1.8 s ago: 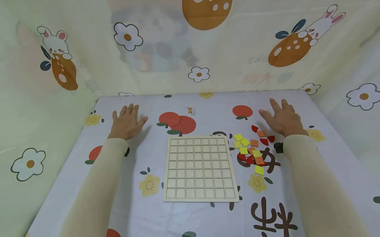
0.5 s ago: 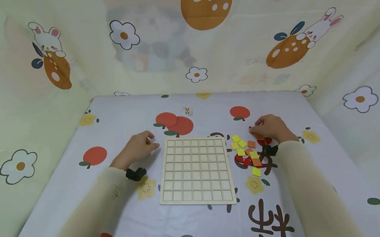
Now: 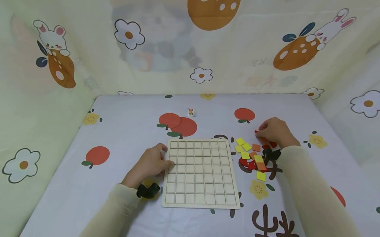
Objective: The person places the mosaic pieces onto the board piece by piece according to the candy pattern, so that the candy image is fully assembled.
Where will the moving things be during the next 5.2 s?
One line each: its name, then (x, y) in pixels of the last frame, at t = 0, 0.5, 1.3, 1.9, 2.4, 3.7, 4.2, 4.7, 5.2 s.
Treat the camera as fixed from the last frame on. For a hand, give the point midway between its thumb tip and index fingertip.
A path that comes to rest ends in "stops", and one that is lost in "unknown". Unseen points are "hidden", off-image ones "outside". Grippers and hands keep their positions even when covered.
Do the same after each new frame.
red quarter-circle tile: (256, 132) (256, 133) (246, 129) (206, 138) (196, 143) stops
right hand: (261, 134) (262, 134) (250, 129) (213, 137) (202, 141) (199, 141) (198, 144) (233, 135) (244, 141)

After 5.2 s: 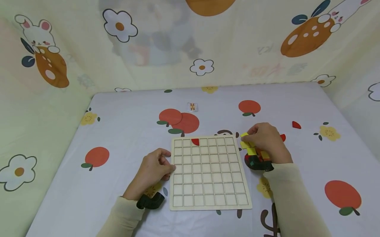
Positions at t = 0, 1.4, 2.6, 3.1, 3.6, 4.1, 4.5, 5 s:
yellow square tile: (245, 136) (233, 135) (205, 141) stops
right hand: (249, 137) (236, 136) (210, 142) (209, 142) (209, 142) (209, 142) (209, 142) (243, 132)

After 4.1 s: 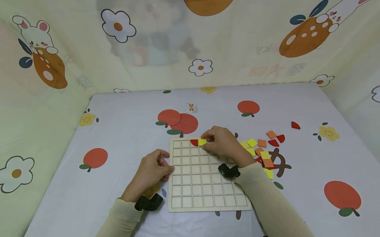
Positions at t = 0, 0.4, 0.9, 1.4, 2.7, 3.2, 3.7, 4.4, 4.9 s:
red quarter-circle tile: (280, 138) (280, 138) (280, 138) hidden (278, 137) (253, 134) (221, 140) (211, 141) (211, 141)
right hand: (208, 143) (208, 143) (243, 132) (281, 134) (279, 133) (258, 132) (228, 136) (218, 139) (218, 139)

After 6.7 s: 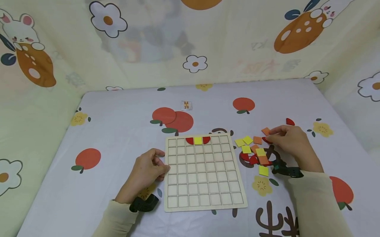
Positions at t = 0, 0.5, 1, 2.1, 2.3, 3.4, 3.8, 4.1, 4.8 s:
red quarter-circle tile: (266, 139) (266, 139) (264, 137) (205, 145) (196, 147) (191, 149) stops
right hand: (270, 135) (270, 139) (264, 134) (210, 144) (202, 145) (197, 147) (198, 146) (223, 133) (257, 138)

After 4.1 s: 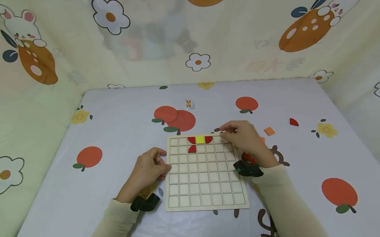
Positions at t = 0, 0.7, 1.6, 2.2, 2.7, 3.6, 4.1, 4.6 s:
orange square tile: (262, 140) (259, 140) (246, 137) (208, 145) (202, 148) stops
right hand: (225, 133) (260, 138) (249, 134) (216, 142) (211, 145) (215, 139) (280, 120) (299, 124)

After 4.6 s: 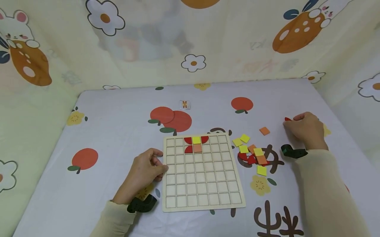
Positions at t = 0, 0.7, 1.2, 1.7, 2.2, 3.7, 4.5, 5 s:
red quarter-circle tile: (288, 120) (276, 127) (244, 127) (210, 143) (207, 147) stops
right hand: (293, 123) (276, 121) (248, 125) (217, 140) (214, 144) (214, 145) (249, 140) (246, 134)

